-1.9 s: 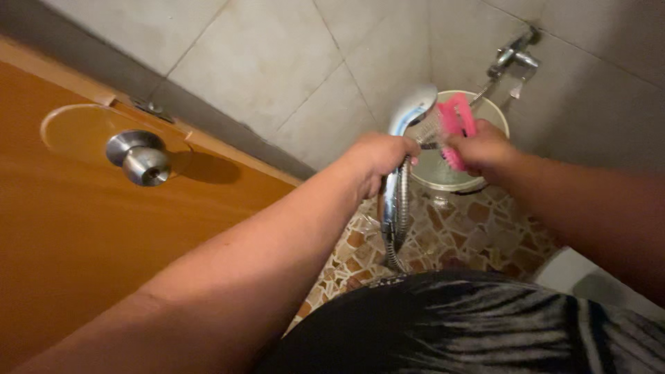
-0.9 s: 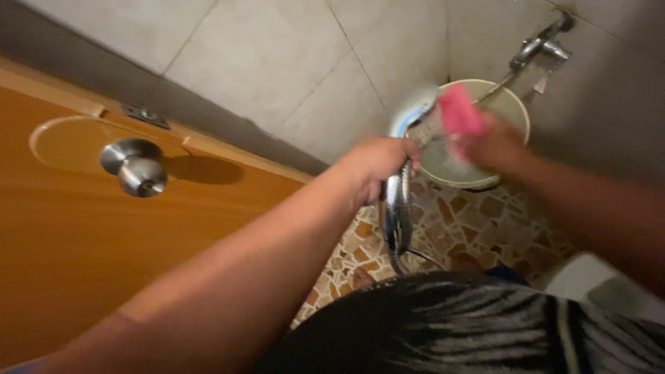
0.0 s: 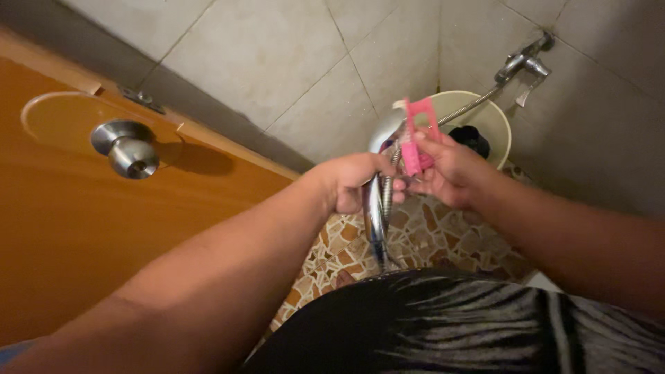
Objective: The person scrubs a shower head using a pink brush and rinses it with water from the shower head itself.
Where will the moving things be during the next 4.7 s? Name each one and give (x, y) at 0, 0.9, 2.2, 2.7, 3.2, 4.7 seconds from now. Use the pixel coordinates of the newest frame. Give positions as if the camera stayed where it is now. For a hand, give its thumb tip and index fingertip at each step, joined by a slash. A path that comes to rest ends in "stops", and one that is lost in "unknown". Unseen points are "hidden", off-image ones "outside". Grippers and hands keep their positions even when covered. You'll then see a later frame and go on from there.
chrome handheld shower head: (378, 166) (293, 167) (187, 209) (197, 212) (198, 210) (177, 251)
pink scrub brush: (418, 135) (305, 177) (258, 215) (259, 221) (276, 199) (269, 243)
flexible metal shower hose: (388, 197) (423, 134) (393, 183) (382, 196) (387, 183) (380, 206)
left hand: (394, 175)/(401, 178) (319, 183)/(324, 184) (205, 210)/(232, 200) (205, 217)/(240, 196) (203, 212)/(244, 194) (151, 245)/(248, 217)
right hand: (421, 137)/(408, 134) (310, 179)/(302, 183) (254, 228)/(268, 212) (252, 245)/(264, 206) (276, 222)/(288, 198) (274, 259)/(278, 248)

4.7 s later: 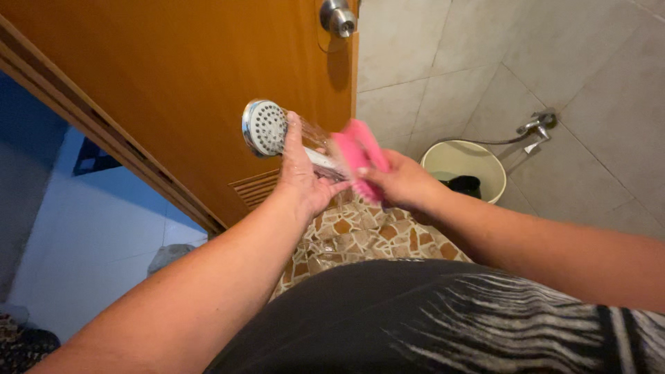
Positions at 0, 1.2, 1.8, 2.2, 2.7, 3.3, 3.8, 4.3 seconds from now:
chrome handheld shower head: (281, 138) (309, 144) (276, 122) (268, 139) (238, 165) (205, 178) (186, 146) (298, 187)
pink scrub brush: (359, 159) (332, 115) (383, 142) (376, 162) (311, 192) (321, 237) (390, 199) (335, 172)
flexible metal shower hose: (473, 141) (467, 137) (463, 136) (467, 136) (401, 177) (378, 206) (343, 223) (334, 268)
left hand: (287, 115)/(334, 141) (336, 137)/(366, 146) (285, 108)/(330, 124) (289, 118)/(309, 138) (280, 148)/(311, 162) (232, 162)/(252, 194) (223, 156)/(217, 166) (319, 172)/(321, 190)
right hand: (362, 170)/(358, 168) (342, 140)/(344, 129) (373, 164)/(374, 157) (374, 177)/(383, 158) (314, 206)/(310, 179) (326, 238)/(323, 246) (379, 208)/(367, 213) (327, 190)/(318, 201)

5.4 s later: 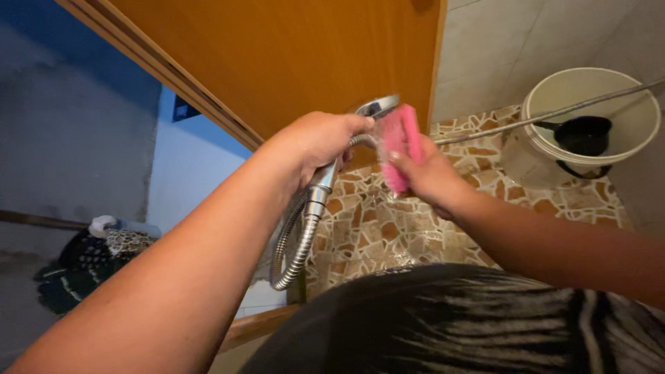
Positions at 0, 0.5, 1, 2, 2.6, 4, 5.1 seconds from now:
chrome handheld shower head: (351, 133) (354, 123) (335, 165) (443, 110) (477, 77) (466, 34) (443, 31)
pink scrub brush: (398, 148) (436, 142) (484, 123) (523, 147) (507, 112) (519, 94) (483, 76)
flexible metal shower hose: (452, 140) (397, 140) (404, 158) (483, 92) (557, 71) (502, 56) (577, 66)
left hand: (370, 123)/(357, 151) (367, 120)/(359, 144) (346, 171)/(346, 179) (458, 105)/(461, 113) (480, 101)/(474, 91) (477, 61)/(454, 73) (462, 47)/(451, 63)
right hand: (398, 154)/(406, 135) (428, 151)/(428, 155) (499, 111)/(469, 116) (515, 144)/(493, 154) (501, 95)/(491, 99) (513, 105)/(514, 91) (481, 82)/(475, 69)

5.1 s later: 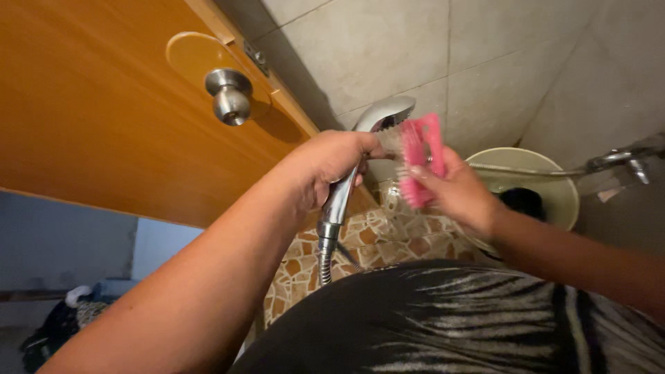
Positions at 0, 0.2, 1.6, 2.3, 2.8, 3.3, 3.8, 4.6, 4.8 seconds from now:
chrome handheld shower head: (364, 135) (372, 139) (356, 154) (344, 167) (341, 174) (343, 164) (359, 164) (370, 170) (360, 162)
pink scrub brush: (420, 160) (491, 163) (489, 178) (448, 181) (415, 172) (391, 182) (405, 177) (417, 197) (479, 187)
flexible metal shower hose: (483, 167) (425, 159) (412, 168) (398, 167) (402, 145) (397, 150) (370, 180) (380, 192) (394, 185)
left hand: (381, 149)/(374, 161) (389, 151)/(380, 165) (373, 163)/(366, 175) (362, 167)/(350, 181) (361, 173)/(351, 186) (362, 174)/(355, 184) (352, 199)/(355, 185) (355, 196)/(362, 177) (348, 191)/(356, 176)
right hand: (416, 167)/(414, 151) (477, 173)/(481, 156) (475, 179)/(482, 178) (452, 166)/(448, 174) (418, 172)/(394, 179) (392, 187)/(379, 195) (405, 177)/(402, 175) (408, 188)/(402, 193) (474, 188)/(470, 173)

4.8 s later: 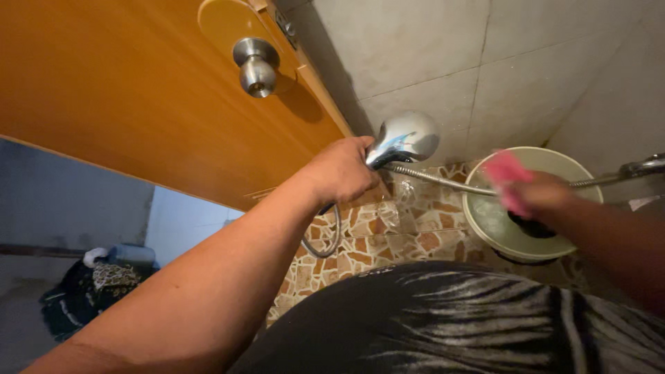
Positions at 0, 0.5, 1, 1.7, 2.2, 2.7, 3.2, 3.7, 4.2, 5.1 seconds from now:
chrome handheld shower head: (387, 149) (379, 132) (387, 130) (372, 128) (378, 116) (386, 135) (366, 168) (359, 193) (363, 187) (352, 177)
pink scrub brush: (506, 182) (446, 162) (430, 162) (472, 157) (450, 157) (441, 146) (505, 110) (438, 211) (440, 181) (469, 204)
flexible metal shower hose: (421, 175) (406, 162) (399, 162) (411, 150) (408, 150) (401, 156) (426, 157) (466, 194) (473, 174) (409, 172)
left hand: (372, 178)/(381, 162) (373, 166)/(372, 154) (382, 167)/(381, 155) (379, 155)/(373, 150) (383, 150)/(381, 144) (386, 167)/(386, 161) (367, 202)/(372, 194) (362, 216)/(363, 210) (375, 202)/(369, 208) (370, 181)/(360, 187)
right hand: (501, 182)/(498, 166) (445, 175)/(442, 175) (432, 162)/(425, 159) (476, 176)/(485, 169) (457, 178)/(453, 164) (446, 150)/(426, 148) (508, 115)/(476, 116) (433, 212)/(426, 215) (433, 183)/(428, 187) (461, 208)/(456, 206)

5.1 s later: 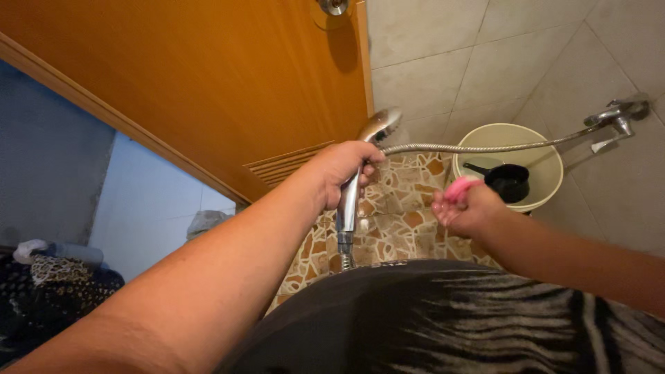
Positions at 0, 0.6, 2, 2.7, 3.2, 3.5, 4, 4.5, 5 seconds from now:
chrome handheld shower head: (364, 151) (365, 152) (386, 152) (359, 162) (328, 150) (333, 154) (333, 164) (324, 165) (315, 170)
pink scrub brush: (460, 189) (465, 148) (458, 182) (446, 108) (396, 172) (399, 183) (380, 178) (380, 173) (396, 173)
flexible metal shower hose: (421, 148) (424, 137) (421, 172) (400, 132) (355, 165) (361, 171) (416, 167) (413, 169) (356, 175)
left hand: (381, 156)/(371, 161) (382, 163)/(374, 171) (393, 176)/(387, 173) (369, 191)/(375, 183) (331, 178)/(336, 169) (332, 182)/(336, 171) (336, 188)/(338, 185) (339, 180)/(331, 191) (335, 176)/(328, 189)
right hand: (453, 193)/(448, 190) (470, 140)/(456, 148) (448, 178)/(448, 194) (464, 98)/(434, 108) (398, 179)/(396, 179) (392, 188)/(399, 176) (374, 187)/(374, 198) (375, 184)/(376, 192) (392, 182)/(391, 187)

